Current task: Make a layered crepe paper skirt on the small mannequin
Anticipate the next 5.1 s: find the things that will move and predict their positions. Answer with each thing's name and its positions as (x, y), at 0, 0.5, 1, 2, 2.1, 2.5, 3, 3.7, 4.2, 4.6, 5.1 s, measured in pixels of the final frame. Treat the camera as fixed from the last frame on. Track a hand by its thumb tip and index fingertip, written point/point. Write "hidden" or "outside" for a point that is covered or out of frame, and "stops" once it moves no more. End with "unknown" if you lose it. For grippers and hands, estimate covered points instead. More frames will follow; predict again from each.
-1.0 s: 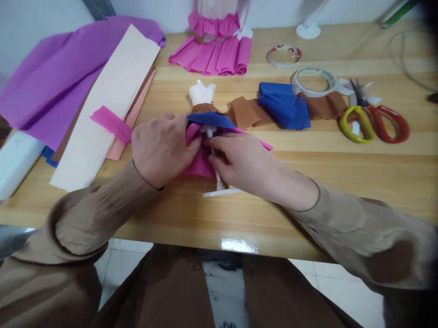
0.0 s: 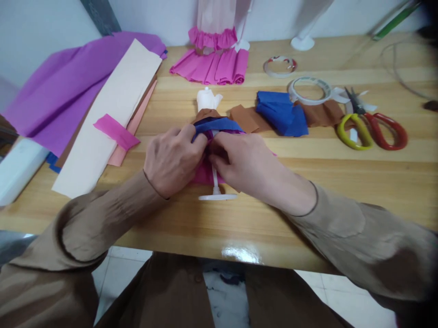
small white mannequin with layered crepe skirt: (212, 130) (210, 133) (210, 134) (208, 135) (208, 135) (206, 136) stops
left hand: (202, 145)/(198, 148) (188, 131)/(192, 128) (182, 130)/(185, 135) (186, 129)/(185, 136) (186, 130)/(185, 138) (187, 133)/(184, 145) (186, 133)/(184, 142) (186, 137)/(185, 148) (188, 137)/(181, 148) (190, 135)/(189, 138) (188, 143)/(195, 143)
right hand: (215, 153)/(208, 154) (217, 143)/(208, 143) (223, 142)/(214, 140) (226, 141)/(220, 140) (227, 142)/(220, 141) (214, 150)/(192, 136) (214, 158)/(190, 134) (214, 159)/(187, 136) (213, 156)/(190, 135) (211, 158)/(191, 133) (207, 157)/(192, 140)

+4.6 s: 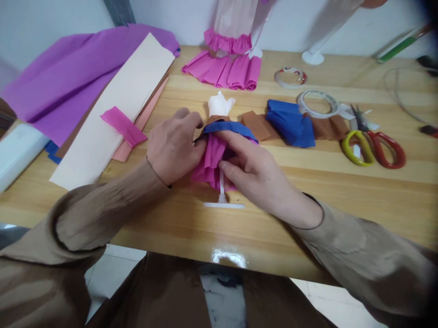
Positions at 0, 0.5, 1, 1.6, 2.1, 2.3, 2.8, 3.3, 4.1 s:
small white mannequin with layered crepe skirt: (220, 137) (220, 138) (220, 139) (229, 138) (226, 139) stops
left hand: (203, 135)/(201, 138) (201, 143)/(207, 144) (199, 144)/(210, 140) (250, 175)/(223, 149) (215, 147)/(215, 149) (212, 144)/(218, 145) (214, 146)/(203, 146) (205, 144)/(210, 144) (216, 139)/(216, 130)
right hand: (224, 160)/(206, 134) (223, 160)/(207, 141) (224, 163)/(210, 143) (240, 169)/(217, 143) (264, 153)/(253, 161) (264, 151)/(258, 149) (259, 147)/(254, 160) (269, 130)/(270, 147) (252, 132)/(258, 150)

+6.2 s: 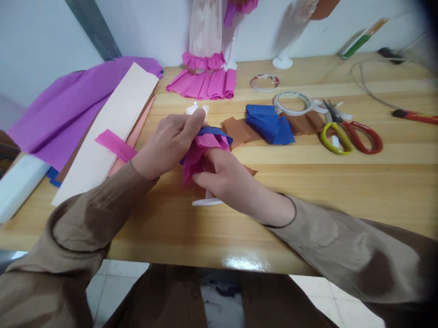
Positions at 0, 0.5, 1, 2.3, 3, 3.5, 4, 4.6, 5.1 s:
small white mannequin with layered crepe skirt: (204, 144) (205, 142) (206, 146) (215, 147) (214, 145) (208, 145) stops
left hand: (218, 102)/(209, 137) (216, 111)/(212, 133) (218, 120)/(209, 133) (202, 143)/(205, 138) (199, 140)/(208, 118) (228, 223)/(219, 163) (260, 198)/(227, 153) (210, 139)/(230, 121) (197, 129)/(222, 112)

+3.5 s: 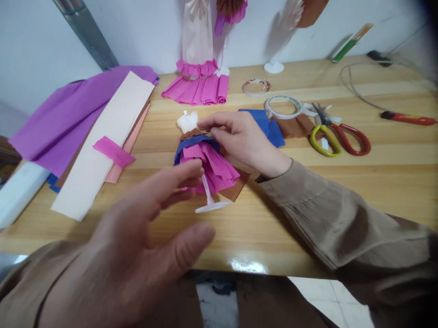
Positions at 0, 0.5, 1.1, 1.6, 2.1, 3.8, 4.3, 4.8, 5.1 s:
small white mannequin with layered crepe skirt: (198, 150) (197, 152) (196, 153) (197, 152) (201, 150) hidden (191, 103) (226, 109) (220, 105)
left hand: (206, 225)/(201, 170) (239, 202)/(215, 159) (197, 146)/(214, 130) (186, 137)/(208, 120) (191, 133)/(205, 121) unknown
right hand: (211, 130)/(194, 130) (209, 131)/(191, 128) (203, 130)/(189, 131) (207, 121)/(190, 133) (204, 123)/(190, 133) (250, 102)/(238, 110) (228, 130)/(222, 136) (231, 66)/(221, 78) (206, 65)/(211, 65)

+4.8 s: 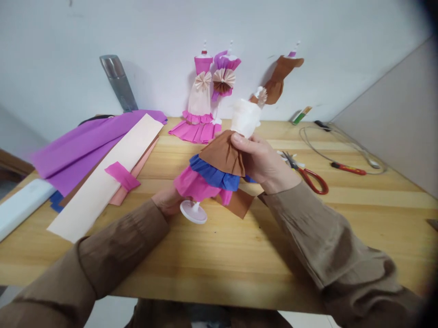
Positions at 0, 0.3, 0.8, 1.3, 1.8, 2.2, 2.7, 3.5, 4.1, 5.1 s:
small white mannequin with layered crepe skirt: (223, 157) (219, 152) (210, 150) (198, 147) (189, 145) (185, 144) (181, 143) (180, 143) (185, 145) (221, 144)
left hand: (210, 177)/(218, 171) (188, 170)/(187, 168) (214, 165)/(209, 137) unknown
right hand: (227, 138)/(220, 137) (213, 135)/(215, 130) (204, 142)/(198, 128) (206, 157)/(204, 123) (207, 152)/(206, 142) (206, 157)/(203, 141) (206, 151)/(206, 140) unknown

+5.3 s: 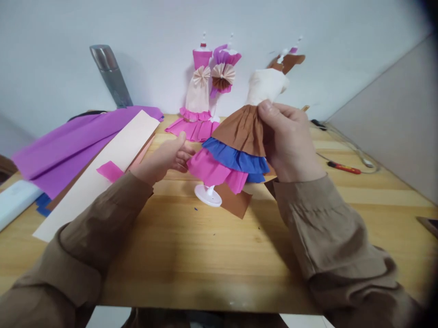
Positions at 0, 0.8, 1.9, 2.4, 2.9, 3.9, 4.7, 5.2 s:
small white mannequin with layered crepe skirt: (240, 137) (229, 154) (234, 150) (220, 171) (204, 192) (201, 197) stops
left hand: (191, 127)/(198, 153) (227, 158)/(223, 153) (207, 160)/(201, 174) (203, 158)/(201, 167) (195, 172)/(191, 179) (195, 174)/(193, 180) (198, 174)/(194, 184) (197, 179)/(194, 186)
right hand: (255, 104)/(250, 117) (229, 124)/(232, 136) (238, 116)/(238, 130) unknown

